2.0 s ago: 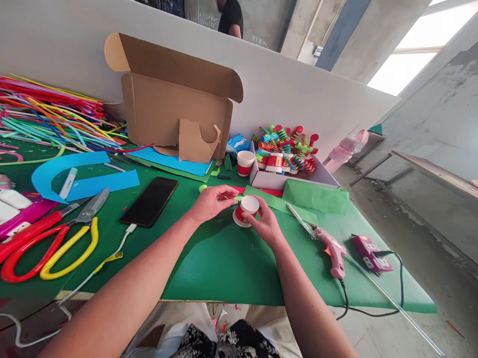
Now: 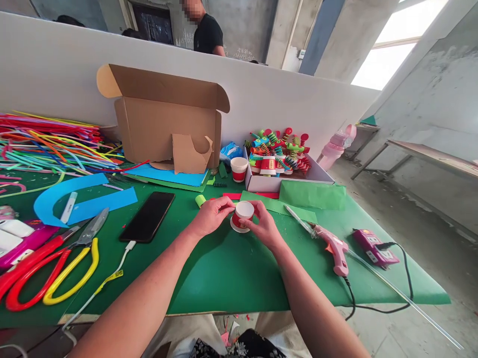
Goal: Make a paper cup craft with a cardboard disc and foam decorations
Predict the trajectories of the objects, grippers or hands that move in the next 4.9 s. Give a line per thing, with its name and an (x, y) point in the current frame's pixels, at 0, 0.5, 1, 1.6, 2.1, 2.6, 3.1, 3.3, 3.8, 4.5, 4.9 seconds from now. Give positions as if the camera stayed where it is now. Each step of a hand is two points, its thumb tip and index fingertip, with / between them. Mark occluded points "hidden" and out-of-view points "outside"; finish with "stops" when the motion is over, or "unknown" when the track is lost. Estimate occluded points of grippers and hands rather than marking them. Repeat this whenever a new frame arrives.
left hand: (235, 208)/(234, 211) (233, 210)/(238, 199) (232, 211)/(238, 209) (231, 210)/(239, 209) (230, 210)/(240, 207) (230, 211)/(239, 205) (232, 211)/(235, 200) (228, 201)/(227, 199) (209, 189)/(210, 196) (200, 195)/(195, 204) (203, 197)/(194, 206)
right hand: (239, 219)/(245, 206) (239, 219)/(246, 207) (239, 219)/(246, 206) (239, 219)/(245, 206) (239, 219)/(246, 206) (239, 220)/(244, 204) (238, 221)/(244, 200) (237, 221)/(244, 199) (265, 201)/(255, 200) (262, 242)/(263, 260) (258, 244)/(258, 258)

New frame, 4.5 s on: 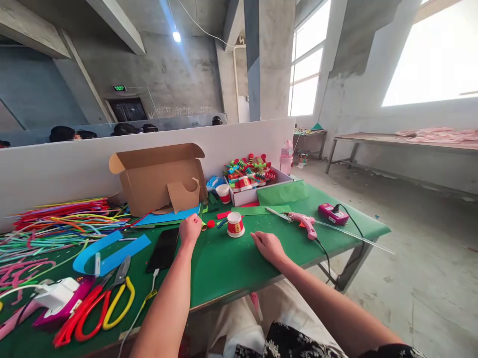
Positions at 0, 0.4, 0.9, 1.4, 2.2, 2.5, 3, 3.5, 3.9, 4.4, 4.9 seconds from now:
blue-green pipe cleaner coil: (213, 208) (213, 208) (213, 208) (213, 208) (213, 208) (213, 208) (214, 202) (215, 196) (248, 205) (287, 229) (309, 233)
left hand: (198, 218)/(196, 224) (201, 218)/(196, 226) (200, 214)/(196, 220) (202, 214)/(202, 219) (203, 215)/(196, 225) (194, 213)/(195, 213) (215, 205)/(216, 203) (217, 199)/(218, 190) (246, 201)/(242, 199) (292, 233)/(287, 226) (310, 234)/(304, 228)
right hand: (252, 233)/(257, 246) (250, 236)/(254, 248) (250, 236)/(253, 246) (251, 237)/(255, 247) (254, 204)/(255, 218) (256, 204)/(257, 213) (249, 209)/(252, 218) (253, 205)/(253, 213) (270, 205)/(261, 212) (293, 228)/(287, 227) (317, 231)/(311, 229)

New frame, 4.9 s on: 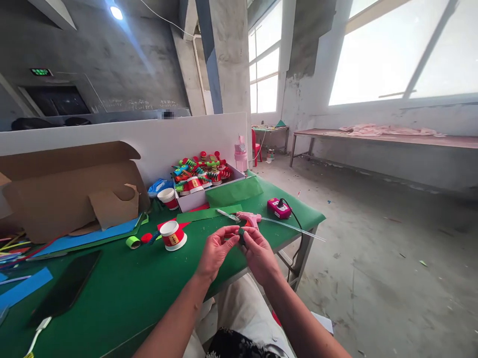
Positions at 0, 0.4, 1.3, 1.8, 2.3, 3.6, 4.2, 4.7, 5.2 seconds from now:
blue-green pipe cleaner coil: (241, 234) (231, 236) (217, 225) (213, 226) (219, 224) (223, 229) stops
pink hot glue gun: (250, 219) (250, 219) (254, 213) hidden hidden (267, 221) (255, 226) (252, 227) (251, 227)
left hand: (240, 235)/(240, 228) (235, 238)/(234, 232) (222, 223)/(216, 224) (219, 222)/(214, 224) (219, 217)/(217, 222) (225, 228)/(223, 228) stops
right hand: (245, 232)/(244, 230) (234, 236)/(232, 237) (250, 219)/(257, 226) unknown

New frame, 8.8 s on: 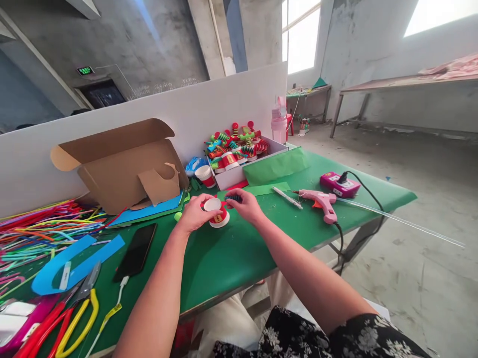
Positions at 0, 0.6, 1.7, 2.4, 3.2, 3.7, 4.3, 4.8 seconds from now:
left hand: (222, 211)/(215, 200) (203, 209)/(199, 194) (216, 211)/(214, 200) stops

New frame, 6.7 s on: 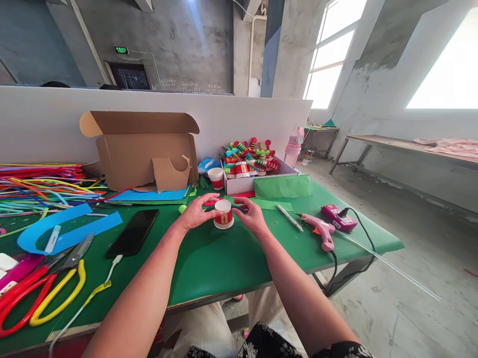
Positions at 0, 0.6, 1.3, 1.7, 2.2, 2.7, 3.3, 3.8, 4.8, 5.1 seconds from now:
left hand: (224, 212)/(221, 196) (224, 212)/(222, 200) (224, 212)/(224, 200) (224, 212)/(224, 201) (225, 212)/(224, 201) (225, 212)/(225, 201) (221, 205)/(219, 194) (200, 190)/(205, 195) (197, 186)/(209, 190) (194, 191)/(200, 196)
right hand: (232, 209)/(232, 201) (242, 208)/(247, 215) (235, 203)/(238, 211) (233, 203)/(237, 209) (232, 202)/(236, 210) (232, 202)/(235, 209) (241, 195)/(240, 209) (247, 197)/(246, 204) (235, 206)/(238, 198) (241, 231)/(248, 246)

